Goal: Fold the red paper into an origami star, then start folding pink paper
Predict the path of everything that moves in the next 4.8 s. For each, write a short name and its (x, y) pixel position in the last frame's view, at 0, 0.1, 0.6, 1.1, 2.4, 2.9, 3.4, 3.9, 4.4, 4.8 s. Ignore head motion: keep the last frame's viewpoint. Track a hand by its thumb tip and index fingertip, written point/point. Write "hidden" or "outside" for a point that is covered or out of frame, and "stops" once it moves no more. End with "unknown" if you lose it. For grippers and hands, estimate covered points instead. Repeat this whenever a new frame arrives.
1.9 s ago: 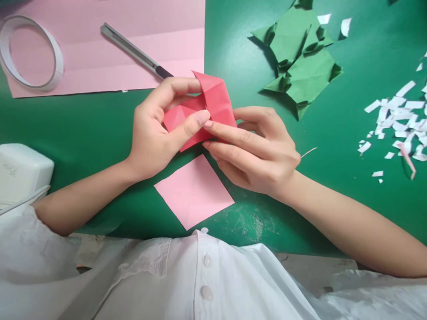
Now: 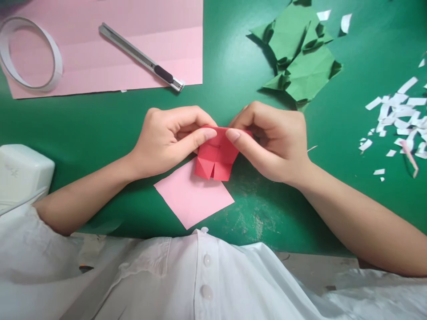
red origami paper: (217, 151) (219, 146) (230, 157) (231, 133) (221, 108) (212, 104) (218, 104) (210, 131) (214, 124) (215, 134)
left hand: (220, 132)/(215, 137) (221, 128)/(214, 130) (219, 151)/(222, 138) (221, 141)/(224, 131) (208, 124)/(231, 105) (214, 132)/(220, 86) (223, 138)/(217, 81) (212, 130)/(213, 95) (205, 121)/(219, 92) (219, 127)/(218, 120)
right hand: (225, 131)/(237, 143) (228, 123)/(240, 136) (226, 127)/(228, 136) (270, 98)/(257, 89) (214, 145)/(224, 88) (208, 143)/(218, 106) (219, 138)/(222, 119) (229, 149)/(229, 156) (228, 133)/(235, 114) (226, 126)/(226, 124)

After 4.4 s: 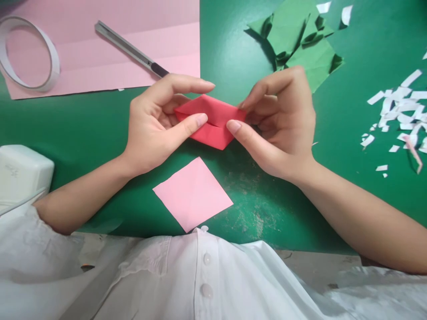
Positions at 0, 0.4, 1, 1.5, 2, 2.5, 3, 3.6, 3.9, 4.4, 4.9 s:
red origami paper: (211, 121) (214, 132) (216, 136) (216, 137) (217, 129) (218, 119) (216, 135) (216, 131) (216, 132) (227, 141) (229, 144)
left hand: (203, 118)/(217, 87) (217, 123)/(216, 117) (217, 125)/(221, 132) (219, 123)/(214, 133) (221, 138)/(217, 130) (221, 125)/(213, 114) (220, 138)/(218, 112) (204, 118)/(215, 101) (206, 115)/(216, 104) (222, 142)/(222, 122) (215, 151)/(220, 140)
right hand: (226, 129)/(234, 110) (224, 122)/(224, 121) (222, 120)/(228, 132) (222, 127)/(229, 130) (224, 120)/(252, 127) (246, 98)/(259, 110) (235, 112)/(242, 121) (222, 130)/(219, 110) (221, 132)/(220, 109) (232, 120)/(223, 118) (240, 112)/(223, 120)

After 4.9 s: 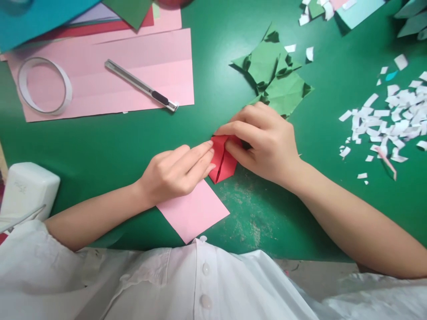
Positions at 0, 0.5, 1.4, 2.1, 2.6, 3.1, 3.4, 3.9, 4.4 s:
left hand: (210, 164)/(214, 154) (208, 159)/(210, 154) (207, 160)/(203, 162) (206, 161)/(205, 162) (205, 160)/(210, 160) (204, 157)/(211, 155) (201, 157)/(218, 151) (201, 162)/(223, 150) (197, 159)/(216, 155)
right hand: (229, 131)/(216, 137) (221, 134)/(213, 136) (217, 148)/(213, 147) (224, 146)/(228, 156) (228, 146)/(228, 152) (234, 140)/(229, 142) (234, 137)/(235, 132) (234, 139)/(233, 137) (233, 139)/(232, 136)

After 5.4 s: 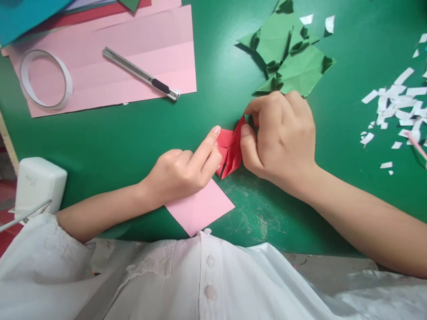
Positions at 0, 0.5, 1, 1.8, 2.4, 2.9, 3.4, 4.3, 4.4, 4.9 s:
red origami paper: (230, 148) (231, 147) (228, 157) (210, 164) (213, 168) (221, 168) (217, 165) (219, 161) (218, 161) (215, 159)
small pink paper square: (197, 201) (197, 201) (199, 193) stops
left hand: (211, 157)/(213, 149) (228, 182)/(221, 143) (217, 160)/(213, 155) (202, 146)/(213, 147) (210, 149)/(213, 149) (215, 158)/(221, 150) (221, 149)/(216, 154) (225, 146)/(215, 147) (225, 145)/(213, 149) (226, 137)/(206, 148)
right hand: (242, 124)/(239, 115) (221, 144)/(250, 139) (241, 133)/(246, 148) (221, 151)/(222, 161) (220, 148)/(221, 161) (224, 146)/(226, 159) (223, 146)/(220, 158) (220, 147)/(220, 157) (220, 146)/(220, 157) (221, 143)/(223, 155)

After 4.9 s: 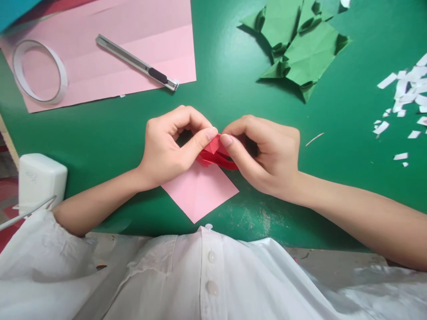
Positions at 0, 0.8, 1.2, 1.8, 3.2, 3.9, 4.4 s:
red origami paper: (216, 152) (221, 134) (220, 126) (220, 129) (222, 148) (212, 156) (209, 152)
small pink paper square: (199, 186) (199, 186) (199, 186) (199, 186) (199, 186) (192, 190) (186, 199)
left hand: (227, 127)/(206, 141) (221, 125)/(201, 138) (216, 120)/(210, 134) (214, 112)/(218, 115) (223, 131)/(223, 144) (225, 129)/(218, 148) (223, 124)/(223, 136)
right hand: (222, 135)/(224, 148) (231, 153)/(230, 110) (226, 134)/(235, 106) (230, 131)/(227, 104) (229, 124)/(218, 131) (221, 143)/(224, 143) (209, 144)/(217, 132)

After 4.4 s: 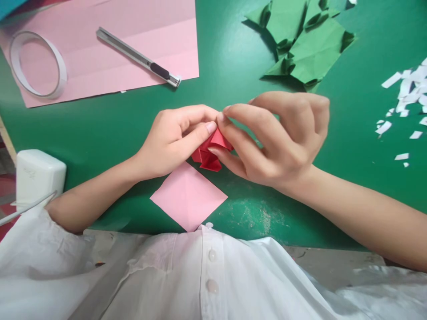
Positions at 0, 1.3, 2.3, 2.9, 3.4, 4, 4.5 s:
red origami paper: (211, 149) (238, 146) (238, 147) stops
left hand: (228, 121)/(226, 134) (218, 148)/(225, 153) (217, 151)/(227, 148) (218, 148)/(233, 145) (219, 148)/(239, 145) (223, 154)/(232, 144) (223, 153)/(232, 142)
right hand: (212, 142)/(220, 130) (247, 117)/(237, 127) (239, 136)/(242, 133) (240, 140)/(242, 134) (243, 131)/(243, 132) (244, 130)/(247, 137) (242, 135)/(246, 138)

